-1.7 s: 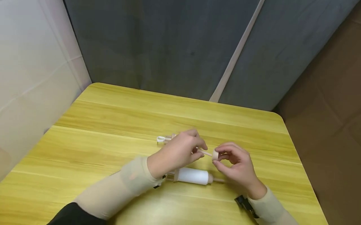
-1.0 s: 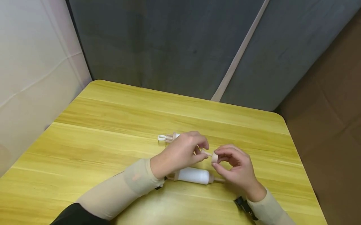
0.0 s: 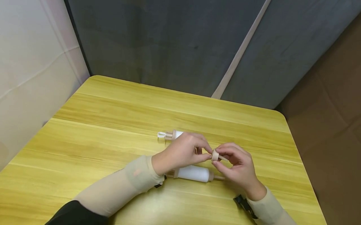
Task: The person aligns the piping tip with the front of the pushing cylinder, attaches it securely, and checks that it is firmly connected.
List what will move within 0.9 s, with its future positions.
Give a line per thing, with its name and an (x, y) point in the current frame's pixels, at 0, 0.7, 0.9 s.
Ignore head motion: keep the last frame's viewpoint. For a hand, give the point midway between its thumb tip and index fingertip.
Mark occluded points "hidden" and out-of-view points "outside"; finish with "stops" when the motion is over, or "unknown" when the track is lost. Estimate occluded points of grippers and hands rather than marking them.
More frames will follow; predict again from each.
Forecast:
long beige piping tip: (222, 157) (225, 158) (233, 151)
beige coupler ring: (215, 156) (219, 155) (226, 146)
left hand: (203, 155) (202, 153) (187, 138)
right hand: (207, 157) (212, 155) (218, 148)

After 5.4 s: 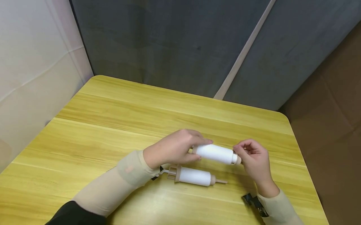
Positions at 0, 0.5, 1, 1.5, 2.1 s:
white piping syringe cylinder with plunger: (210, 152) (207, 145) (208, 145) stops
beige coupler ring: (239, 159) (235, 150) (234, 149) (235, 149) (237, 150)

